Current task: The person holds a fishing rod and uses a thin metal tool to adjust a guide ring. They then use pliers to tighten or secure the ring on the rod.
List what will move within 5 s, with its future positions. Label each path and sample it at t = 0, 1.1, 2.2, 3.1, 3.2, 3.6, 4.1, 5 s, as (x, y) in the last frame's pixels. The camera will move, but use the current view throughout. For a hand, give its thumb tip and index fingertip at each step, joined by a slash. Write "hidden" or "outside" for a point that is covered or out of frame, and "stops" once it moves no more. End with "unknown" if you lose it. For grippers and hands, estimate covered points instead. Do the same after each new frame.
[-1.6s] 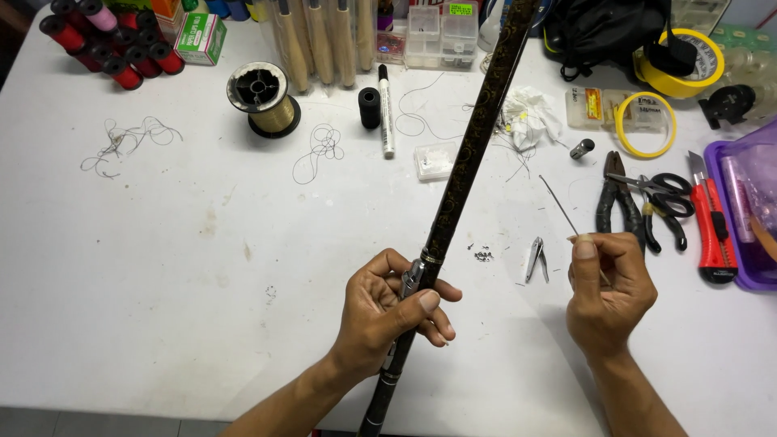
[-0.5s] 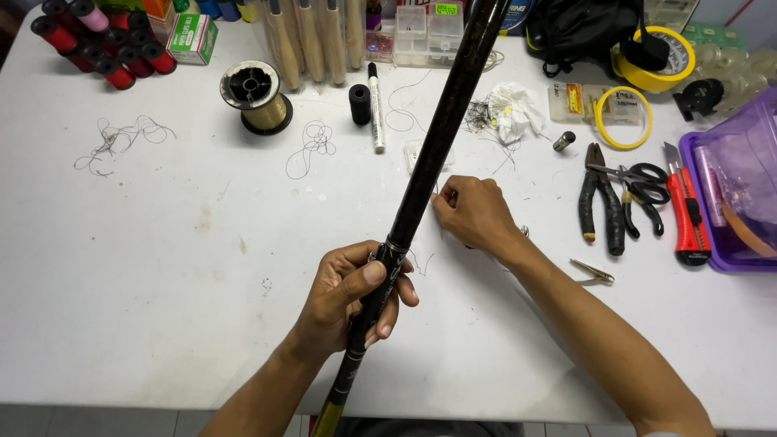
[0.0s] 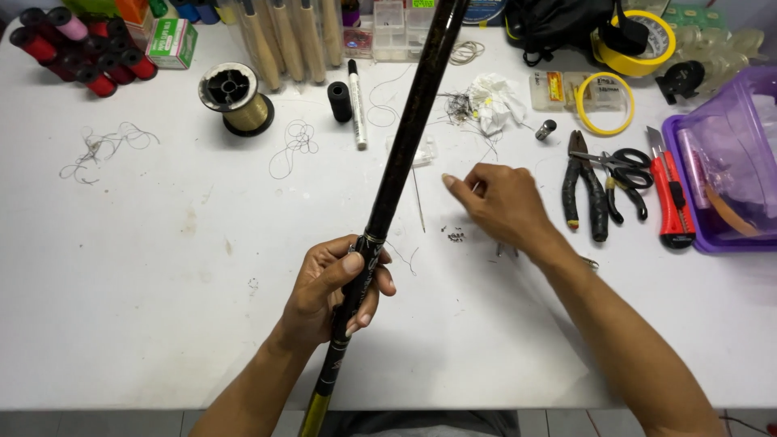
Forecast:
black fishing rod: (382, 214) (402, 215) (392, 209) (382, 200) (384, 202) (388, 204) (390, 205) (402, 214)
thin metal needle tool: (419, 199) (419, 199) (419, 199) (434, 167) (434, 164) (433, 162) (436, 164) (445, 267)
brass-colored nail clipper: (590, 263) (574, 255) stops
left hand: (359, 256)/(385, 263) (377, 252)/(400, 267) (368, 245)/(401, 253) (357, 240)/(390, 245) (360, 242)/(393, 247) (362, 241)/(396, 249) (364, 243)/(399, 251) (378, 248)/(411, 267)
right hand: (452, 177)/(465, 197) (571, 278)/(572, 266) (424, 198)/(439, 199) (438, 172)/(443, 177) (439, 165)/(443, 170) (438, 164)/(441, 167) (446, 165)/(448, 169) (473, 275)/(479, 274)

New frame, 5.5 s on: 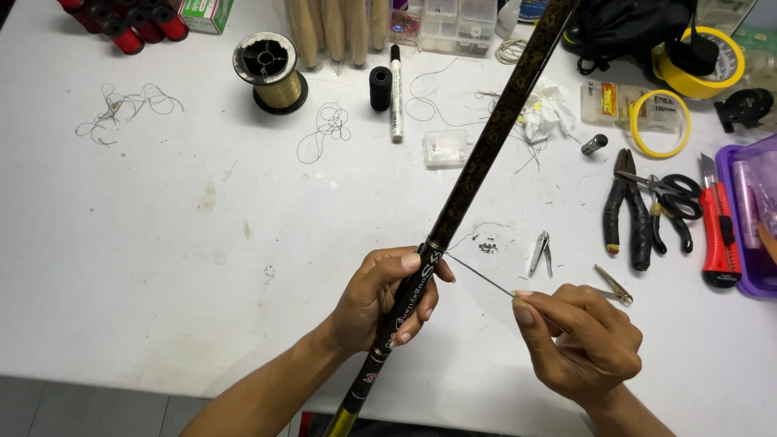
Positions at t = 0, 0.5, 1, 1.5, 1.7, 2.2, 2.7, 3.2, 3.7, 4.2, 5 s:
black fishing rod: (448, 223) (446, 223) (421, 207) (393, 203) (385, 205) (402, 218) (496, 262) (543, 265) (565, 276) (566, 284) (533, 269)
thin metal needle tool: (497, 285) (498, 287) (517, 180) (451, 181) (448, 185) (454, 195) stops
brass-colored nail clipper: (613, 288) (613, 288) (613, 288) (613, 288) (613, 288) (613, 291) (614, 294) (619, 268) (702, 204) (719, 212) (580, 288)
left hand: (417, 258)/(449, 282) (414, 258)/(448, 282) (389, 250)/(430, 262) (361, 249)/(403, 259) (355, 251)/(397, 258) (381, 264)/(398, 265) (488, 324)/(484, 308) (524, 324)/(519, 318) (551, 336)/(529, 318) (549, 341)/(534, 302) (538, 321)/(526, 317)
right hand: (521, 299)/(530, 297) (523, 298)/(530, 298) (515, 190)/(517, 197) (452, 187)/(457, 197) (448, 190)/(456, 202) (565, 221)/(578, 233) (600, 303)/(603, 281) (615, 277)/(608, 279) (673, 234)/(688, 194) (661, 220)/(708, 196) (537, 341)/(568, 285)

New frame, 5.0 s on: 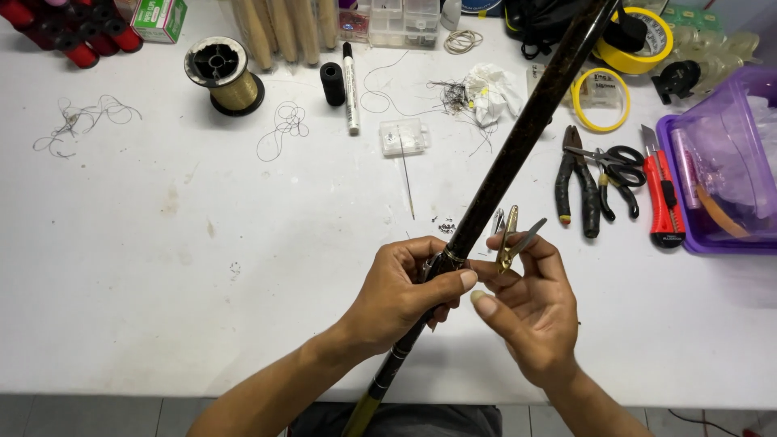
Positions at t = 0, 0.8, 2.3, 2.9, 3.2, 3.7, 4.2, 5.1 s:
black fishing rod: (469, 231) (459, 227) (451, 233) (453, 240) stops
brass-colored nail clipper: (510, 243) (539, 266) hidden (519, 289) (506, 299) (478, 300) stops
left hand: (475, 277)/(468, 276) (469, 282)/(455, 276) (464, 294)/(450, 283) (461, 305)/(461, 278) (459, 309)/(463, 277) stops
right hand: (481, 300)/(508, 245) (494, 316)/(540, 278) outside (536, 333)/(532, 291) (498, 334)/(585, 298) (482, 329)/(529, 314) (479, 331)/(523, 312) (477, 321)/(521, 312)

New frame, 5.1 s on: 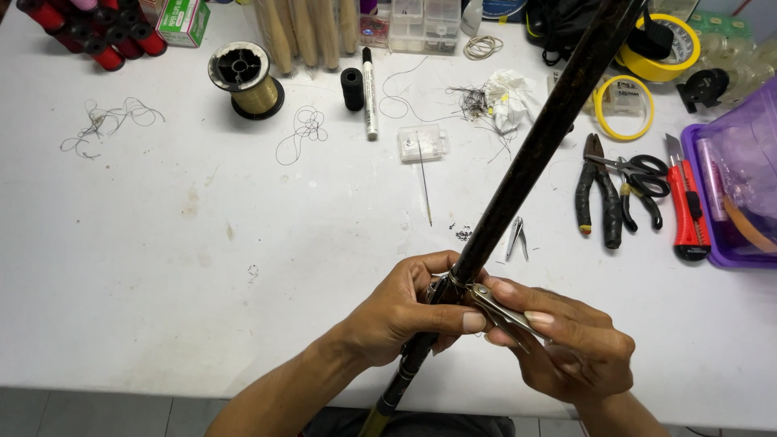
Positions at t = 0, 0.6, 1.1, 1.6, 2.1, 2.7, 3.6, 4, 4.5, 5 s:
black fishing rod: (474, 252) (473, 253) (468, 250) (447, 241) (442, 228) (454, 222) (464, 229) (472, 234) (475, 240) (479, 243)
brass-colored nail clipper: (501, 312) (502, 310) (532, 302) (533, 318) (548, 215) (561, 125) (542, 245) (543, 274) (504, 304) (498, 303)
left hand: (479, 323)/(486, 288) (480, 323)/(487, 284) (484, 320)/(484, 280) (473, 288)/(455, 256) (460, 280)/(440, 244) (446, 284)/(438, 245) (456, 288)/(445, 254) (464, 290)/(453, 270) (469, 292)/(459, 277) (463, 291)/(458, 278)
right hand: (497, 330)/(545, 324) (497, 331)/(543, 321) (525, 334)/(576, 301) (472, 314)/(465, 322) (539, 164)/(543, 158) (526, 122)/(543, 120) (537, 260)/(545, 270) (552, 295)/(543, 273) (502, 333)/(545, 317) (497, 333)/(539, 316)

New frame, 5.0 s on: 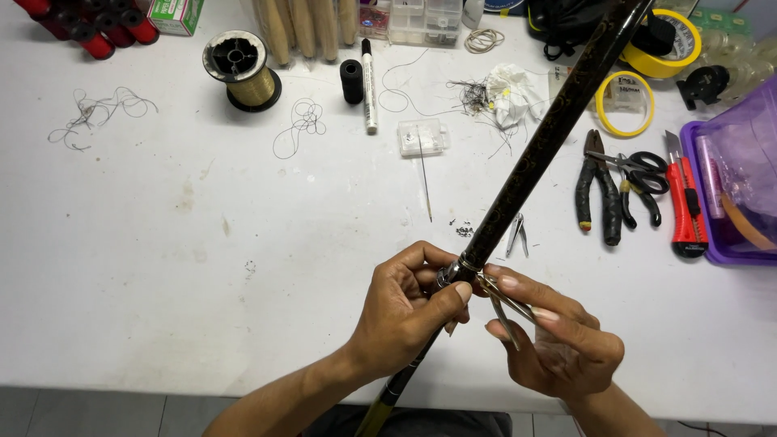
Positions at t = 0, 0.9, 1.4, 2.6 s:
black fishing rod: (483, 240) (485, 241) (485, 241) (473, 225)
brass-colored nail clipper: (503, 301) (503, 301) (504, 300) (550, 135)
right hand: (501, 330)/(545, 315) (503, 326)/(543, 317) (507, 325)/(543, 313) (531, 125)/(531, 134)

